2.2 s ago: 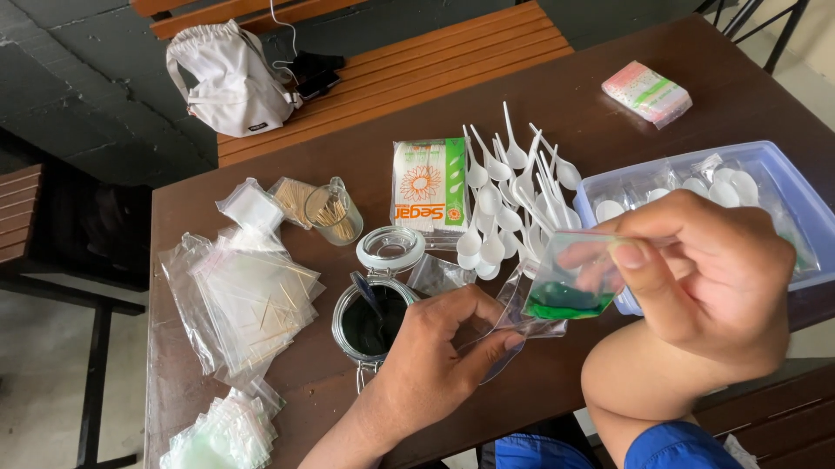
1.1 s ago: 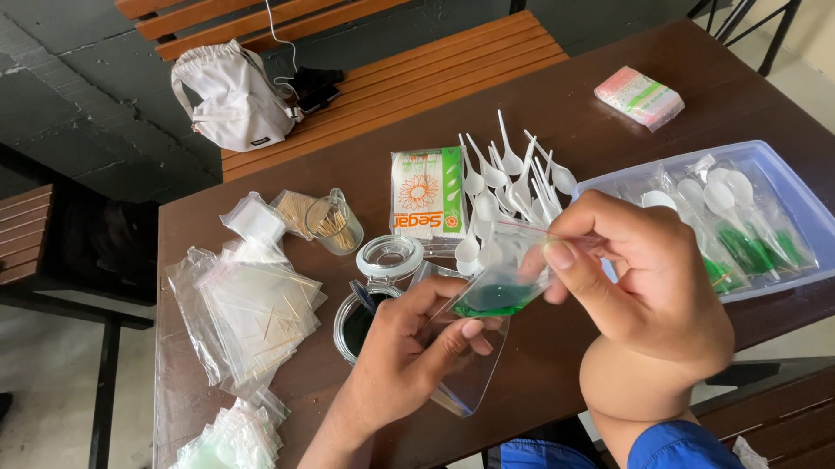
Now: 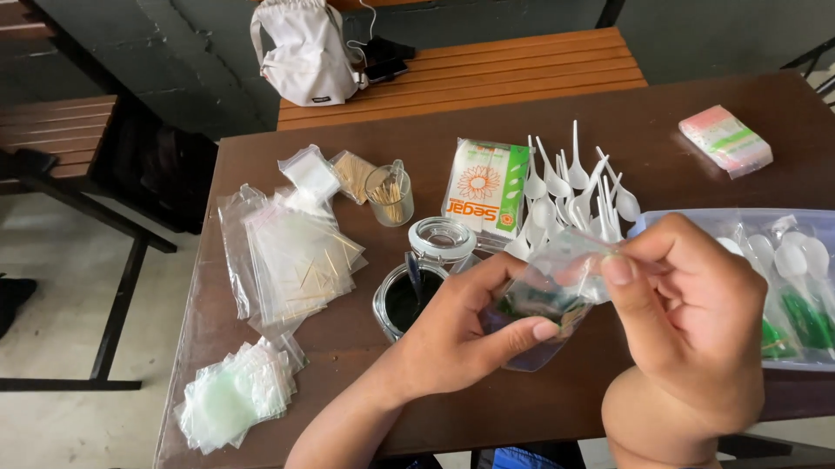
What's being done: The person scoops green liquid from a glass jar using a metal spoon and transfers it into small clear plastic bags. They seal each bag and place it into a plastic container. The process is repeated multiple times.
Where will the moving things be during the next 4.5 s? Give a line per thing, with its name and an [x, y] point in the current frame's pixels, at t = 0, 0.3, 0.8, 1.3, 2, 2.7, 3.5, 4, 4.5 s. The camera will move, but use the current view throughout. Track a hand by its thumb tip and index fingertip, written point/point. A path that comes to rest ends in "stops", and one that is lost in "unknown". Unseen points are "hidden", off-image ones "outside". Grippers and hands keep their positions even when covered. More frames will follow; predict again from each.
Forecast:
small zip bag of green liquid: [555, 280] [545, 294] [545, 302] [538, 318] [544, 323] [475, 300] [462, 301] [465, 302] [487, 323]
long clear plastic sleeve bag: [528, 328] [526, 326] [527, 333] [523, 334] [526, 322] [480, 314] [464, 312] [464, 310] [479, 328]
white plastic spoon: hidden hidden hidden hidden hidden hidden hidden [586, 194] [696, 259]
left hand: [550, 326]/[537, 300] [549, 321]/[536, 301] [549, 322]/[531, 303] [548, 330]/[535, 300] [553, 364]/[540, 305] [467, 265]/[508, 251] [426, 247]/[497, 248] [444, 249]/[507, 251] [490, 271]/[537, 292]
right hand: [614, 258]/[622, 283] [594, 273]/[597, 293] [593, 292]/[578, 284] [605, 302]/[579, 283] [588, 293]/[604, 253] [562, 215]/[552, 190] [552, 239]/[560, 217] [604, 201]/[594, 190] [808, 260]/[768, 276]

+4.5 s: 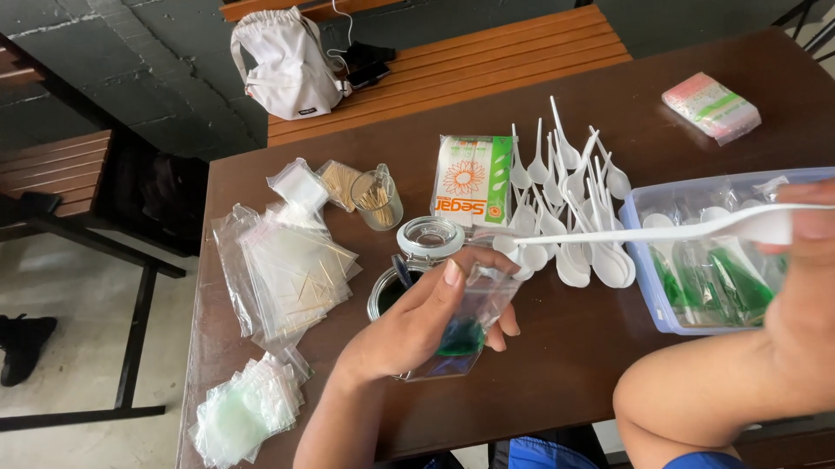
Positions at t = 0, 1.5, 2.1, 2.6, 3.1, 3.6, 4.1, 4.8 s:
small zip bag of green liquid: [470, 317] [666, 250] outside [817, 268] stops
long clear plastic sleeve bag: [462, 323] [676, 235] outside [819, 269] stops
white plastic spoon: [678, 232] [699, 196] outside [816, 247] stops
small clear zip bag: [483, 277] [483, 277] [483, 277] [483, 277] [483, 277] [483, 277] [483, 277] [498, 322]
left hand: [461, 266]/[515, 281] [429, 272]/[455, 231] [405, 302]/[433, 247] [317, 310]/[364, 248] [219, 288]/[273, 247] [180, 290]/[248, 238] [185, 294]/[252, 244] [186, 306]/[251, 259]
right hand: [788, 222]/[751, 242] [698, 185]/[717, 112] outside [798, 143]/[822, 102] unknown

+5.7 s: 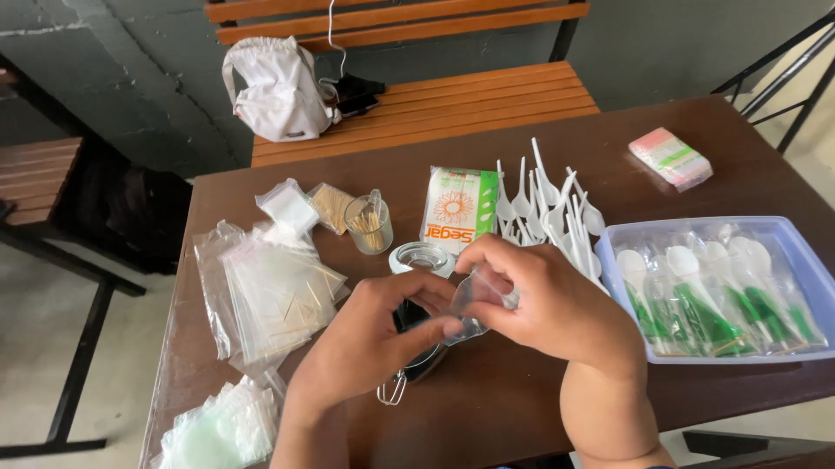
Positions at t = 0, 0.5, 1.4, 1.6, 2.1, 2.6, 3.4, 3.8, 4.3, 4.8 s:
small clear zip bag: [478, 302] [427, 299] [436, 287] [422, 273] [429, 274] [443, 281] [466, 288] [452, 316] [370, 352] [336, 322]
left hand: [459, 323]/[457, 308] [407, 288]/[407, 306] [474, 301]/[442, 259] [467, 290]/[425, 249] [465, 286]/[423, 256] [482, 292]/[443, 258] [483, 285]/[458, 279] [483, 325]/[444, 299] [418, 366]/[389, 318] [375, 344]/[364, 295]
right hand: [473, 309]/[470, 279] [473, 282]/[464, 277] [462, 287]/[475, 286] [476, 295]/[488, 286] [450, 289]/[464, 281] [475, 283]/[459, 278] [482, 286]/[495, 264] [461, 299]/[457, 271] [404, 312]/[399, 282] [397, 306]/[395, 307]

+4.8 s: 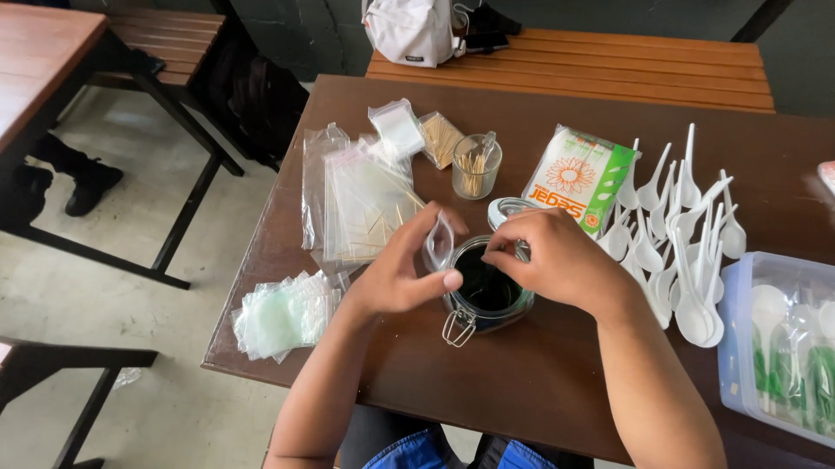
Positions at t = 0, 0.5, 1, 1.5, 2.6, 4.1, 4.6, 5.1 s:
small clear zip bag: [440, 245] [436, 278] [438, 280] [445, 279] [448, 278] [433, 268] [442, 283] [449, 284]
metal spoon: hidden [498, 263] [512, 253] [531, 235] [513, 249] [496, 264] [518, 243] [537, 238]
left hand: [466, 281]/[466, 230] [462, 315]/[458, 265] [466, 319]/[465, 256] [473, 312]/[470, 251] [482, 308]/[470, 248] [466, 292]/[452, 247] [474, 311]/[468, 259] [481, 316]/[473, 248]
right hand: [491, 253]/[488, 254] [509, 242]/[506, 253] [542, 203]/[539, 223] [570, 179]/[573, 211] [564, 213]/[558, 235] [509, 234]/[519, 259] [551, 186]/[568, 221] [582, 174]/[582, 200]

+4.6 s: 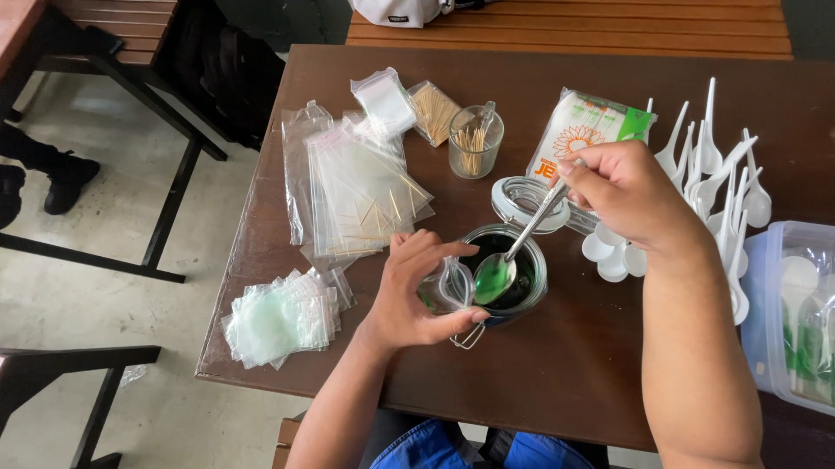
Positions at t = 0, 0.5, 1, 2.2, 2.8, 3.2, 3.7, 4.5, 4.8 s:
metal spoon: [528, 231] [550, 224] [555, 226] hidden [509, 254] [523, 241] [534, 230] [557, 222] [529, 261]
left hand: [486, 316]/[475, 255] [494, 319]/[479, 242] [498, 320]/[479, 244] [473, 302]/[457, 235] [484, 306]/[457, 239] [479, 313]/[458, 242] [491, 318]/[475, 245] [502, 314]/[481, 246] [497, 307]/[477, 242]
right hand: [564, 165]/[585, 204] [600, 150]/[600, 179] [616, 153]/[609, 176] unknown

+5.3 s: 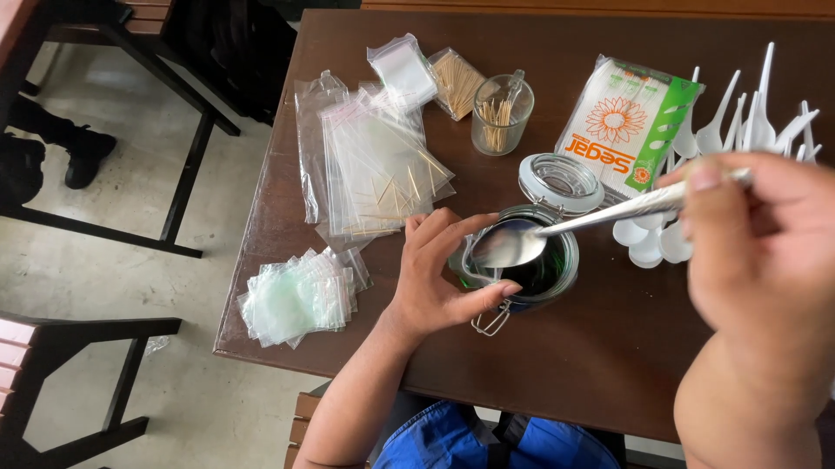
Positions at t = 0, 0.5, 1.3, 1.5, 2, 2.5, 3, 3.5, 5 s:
small clear zip bag: [476, 261] [471, 256] [471, 259] [475, 261] [482, 268] [481, 268] [472, 268] [466, 254] [415, 265]
metal spoon: [594, 218] [554, 221] [552, 222] [561, 213] [593, 199] [588, 205] [556, 275] [646, 194] [613, 229]
left hand: [517, 289]/[495, 219] [511, 284]/[489, 222] [508, 290]/[488, 218] [513, 295]/[492, 221] [523, 303]/[503, 226] [525, 301]/[504, 223] [521, 295]/[500, 222] [501, 279]/[488, 238] [297, 253]/[454, 250]
right hand: [712, 161]/[675, 178] [591, 173]/[593, 202] [590, 151]/[625, 197] [603, 140]/[641, 186] [658, 119]/[652, 144] [669, 128]/[649, 146] [620, 274]/[598, 262] [789, 123]/[768, 137] [667, 154]/[710, 214]

